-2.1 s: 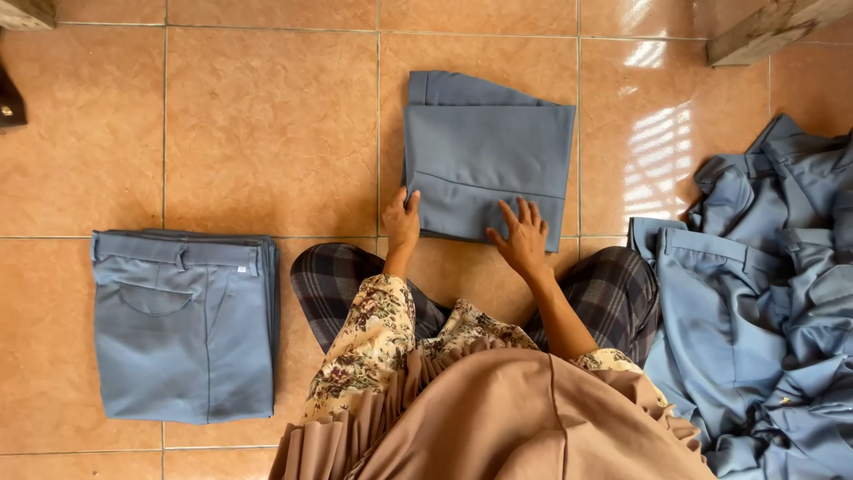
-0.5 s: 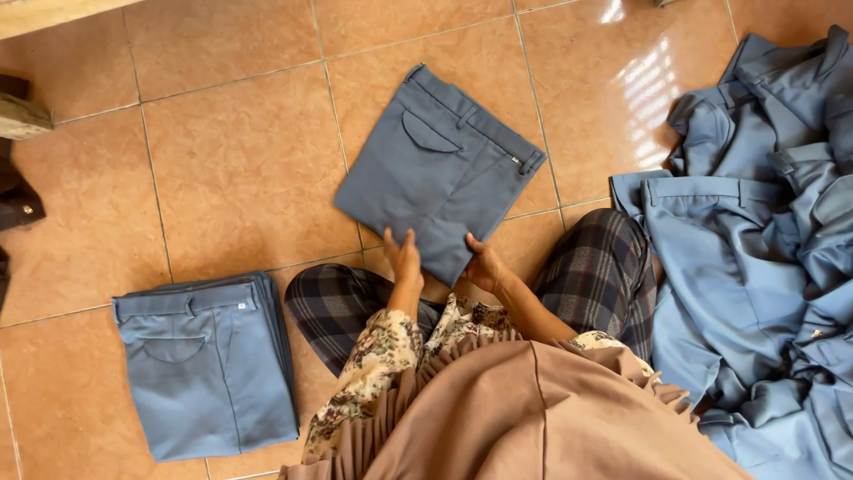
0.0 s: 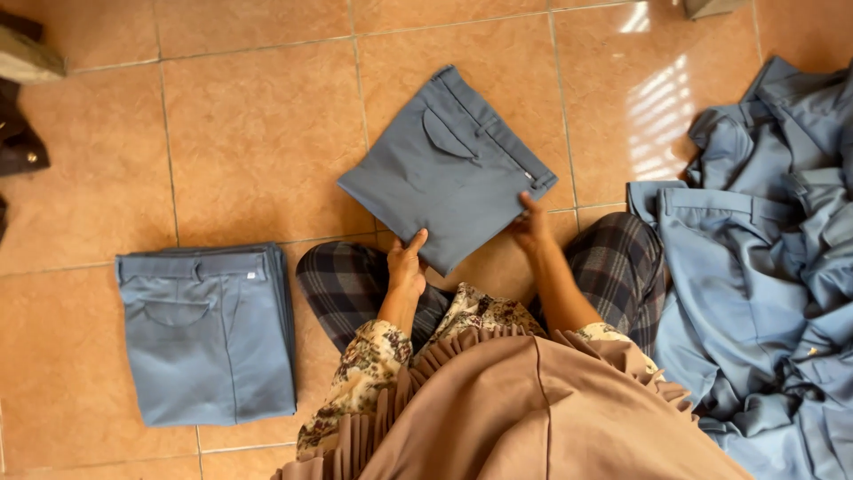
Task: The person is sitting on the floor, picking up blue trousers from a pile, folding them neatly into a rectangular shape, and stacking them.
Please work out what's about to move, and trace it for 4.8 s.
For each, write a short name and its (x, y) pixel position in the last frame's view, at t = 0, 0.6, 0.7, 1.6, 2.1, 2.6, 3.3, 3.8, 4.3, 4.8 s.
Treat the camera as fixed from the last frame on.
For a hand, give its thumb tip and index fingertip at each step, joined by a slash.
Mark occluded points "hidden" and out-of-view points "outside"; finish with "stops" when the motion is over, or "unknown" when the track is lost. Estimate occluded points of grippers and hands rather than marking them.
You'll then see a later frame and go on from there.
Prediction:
blue trousers: (446, 171) (430, 169) (396, 171) (240, 334) (245, 336) (210, 329) stops
blue trousers: hidden hidden hidden hidden hidden hidden hidden (818, 335) (818, 335) (786, 304)
left hand: (427, 227)/(409, 224) (345, 260)/(350, 247) (299, 281)/(306, 259) (213, 461)/(193, 467) outside (179, 338)/(139, 333) (464, 194)/(453, 163) (661, 263)/(685, 239) (708, 317)/(732, 304) (755, 301)/(777, 258)
right hand: (523, 190)/(522, 197) (468, 124)/(463, 125) (401, 124)/(395, 117) (234, 319)/(247, 281) (236, 318)/(238, 274) (212, 308)/(181, 289) (486, 192)/(500, 164) (673, 268)/(706, 260) (752, 331)/(815, 338) (702, 320)/(717, 295)

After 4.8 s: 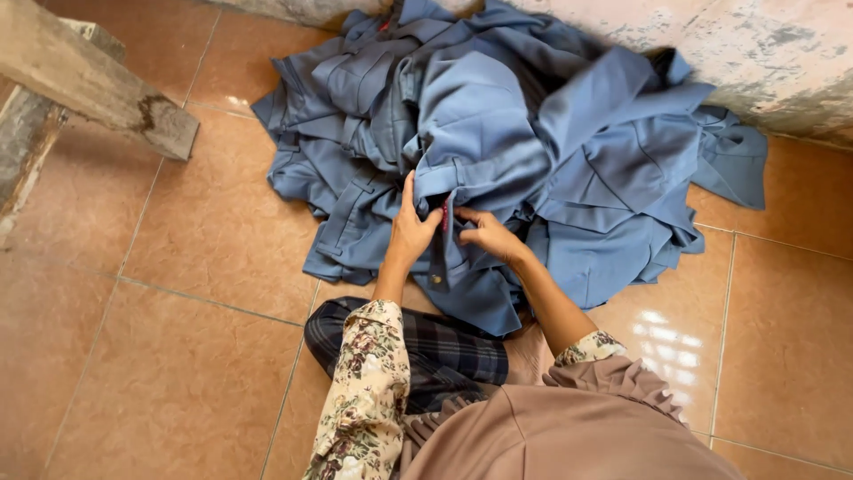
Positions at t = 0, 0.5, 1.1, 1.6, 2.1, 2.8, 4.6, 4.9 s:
blue trousers: (500, 133) (481, 158) (461, 239) (446, 258) (460, 285) (400, 294) (243, 452) (244, 453)
left hand: (442, 213)/(411, 170) (376, 252)/(382, 233) (309, 401)/(310, 389) (294, 399)/(298, 391) (283, 379)/(279, 384) (125, 416)/(89, 412) outside outside/(266, 477)
right hand: (461, 246)/(445, 218) (513, 110)/(515, 97) (293, 324)/(291, 296) (269, 296)/(263, 294) (318, 418)/(302, 424) (351, 377)/(358, 349) outside outside

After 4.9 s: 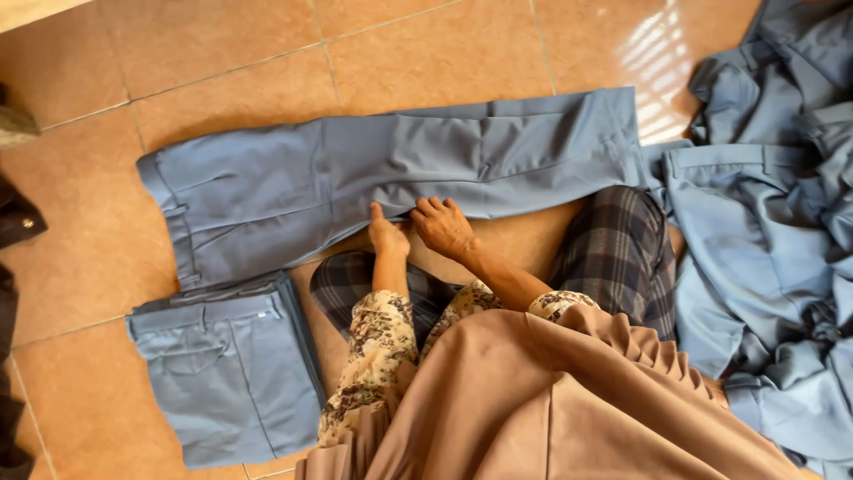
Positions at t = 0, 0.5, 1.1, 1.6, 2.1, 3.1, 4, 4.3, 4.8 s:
blue trousers: (393, 173) (345, 182) (343, 197) (343, 202) (337, 202) (324, 197) (321, 226) (315, 231) (315, 220)
left hand: (369, 198)/(380, 206) (251, 230)/(273, 234) (356, 158)/(364, 140) (362, 158)/(359, 151) (362, 145)/(357, 134) (390, 222)/(365, 184) (410, 203)/(404, 177) (356, 198)/(340, 181) (378, 224)/(362, 214)
right hand: (417, 216)/(419, 216) (519, 207)/(516, 210) (511, 166)/(529, 146) (516, 169)/(527, 170) (520, 172)/(534, 170) (511, 186)/(537, 169) (454, 202)/(461, 173) (506, 190)/(524, 165) (499, 200)/(515, 192)

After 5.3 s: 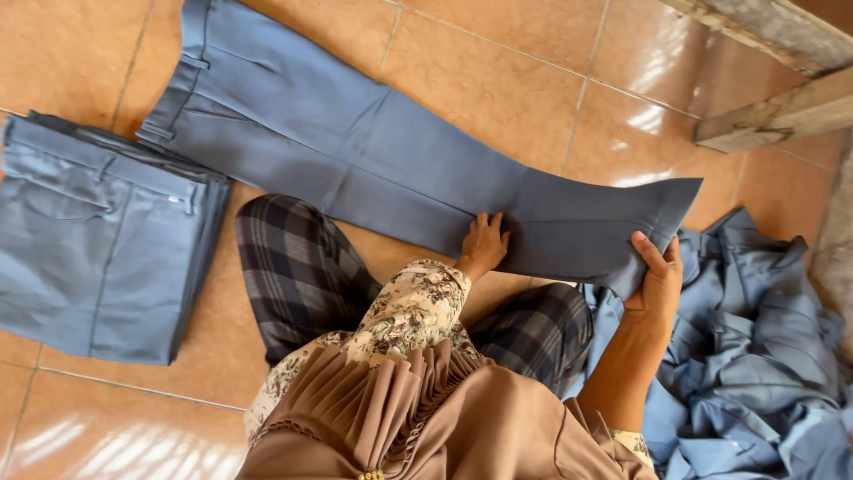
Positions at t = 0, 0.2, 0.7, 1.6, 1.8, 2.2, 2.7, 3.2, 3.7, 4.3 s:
blue trousers: (413, 173) (423, 176) (360, 156) (376, 172) (375, 177) (383, 179) (413, 176) (483, 201) (467, 200) (466, 197)
left hand: (509, 235)/(500, 216) (528, 248)/(522, 227) (398, 191)/(389, 190) (417, 185)/(409, 158) (459, 201)/(460, 171) (411, 192)/(405, 163) (444, 236)/(436, 213) (504, 237)/(510, 242) (407, 209)/(401, 211) (410, 221)/(385, 217)
right hand: (637, 235)/(659, 222) (618, 221)/(644, 206) (444, 210)/(457, 192) (538, 230)/(561, 216) (511, 217)/(535, 200) (548, 235)/(569, 227) (575, 249)/(581, 234) (541, 208)/(559, 188) (484, 244)/(499, 225) (453, 286)/(483, 242)

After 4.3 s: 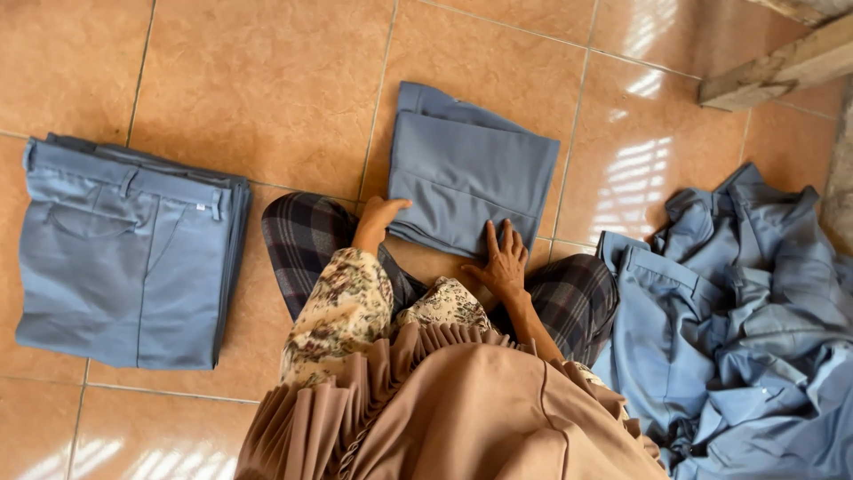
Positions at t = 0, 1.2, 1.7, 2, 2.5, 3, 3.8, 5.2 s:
blue trousers: (469, 176) (472, 163) (480, 162) (490, 155) (483, 161) (490, 152) stops
left hand: (413, 204)/(388, 203) (433, 226)/(433, 247) (394, 192)/(377, 197) (460, 222)/(453, 192) (465, 233)/(455, 203) (492, 234)/(495, 203) (392, 184)/(394, 169) (477, 234)/(461, 242)
right hand: (462, 268)/(489, 221) (493, 248)/(501, 243) (517, 243)/(522, 240) (471, 225)/(486, 197) (516, 197)/(537, 172) (553, 192)/(559, 180) (515, 256)/(517, 255) (500, 255)/(503, 260)

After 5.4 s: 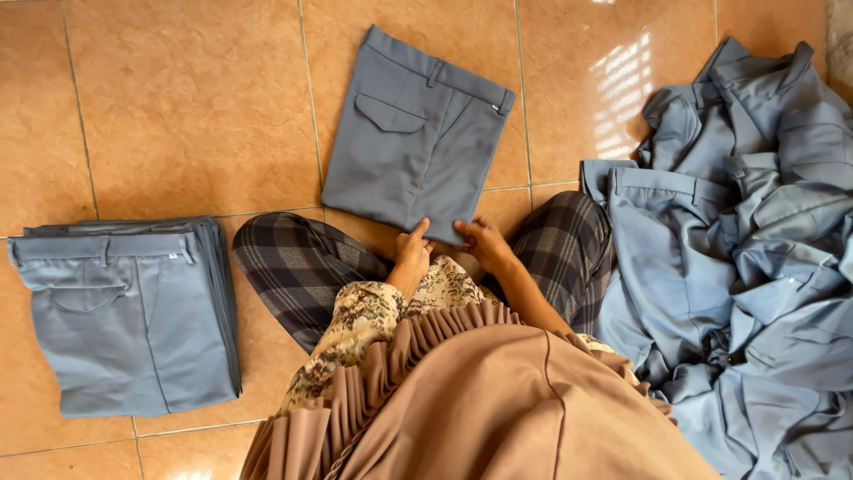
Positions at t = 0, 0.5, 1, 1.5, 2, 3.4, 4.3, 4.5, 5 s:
blue trousers: (416, 137) (401, 171) (72, 321) (109, 396) (103, 404) (139, 362) hidden hidden hidden
blue trousers: hidden hidden hidden hidden hidden (799, 360) (799, 360) (791, 350) (777, 346)
left hand: (427, 215)/(415, 220) (391, 219)/(375, 209) (79, 398)/(56, 376) (198, 441)/(176, 448) (193, 458)/(173, 462) (462, 211)/(457, 181) (678, 316)/(694, 296) (702, 314)/(694, 286) (618, 155)/(611, 149)
right hand: (454, 220)/(457, 220) (488, 129)/(491, 136) (177, 138)/(171, 118) (180, 300)/(184, 262) (177, 310)/(174, 272) (486, 218)/(508, 191) (730, 334)/(781, 346) (711, 319)/(736, 312) (676, 265)/(687, 259)

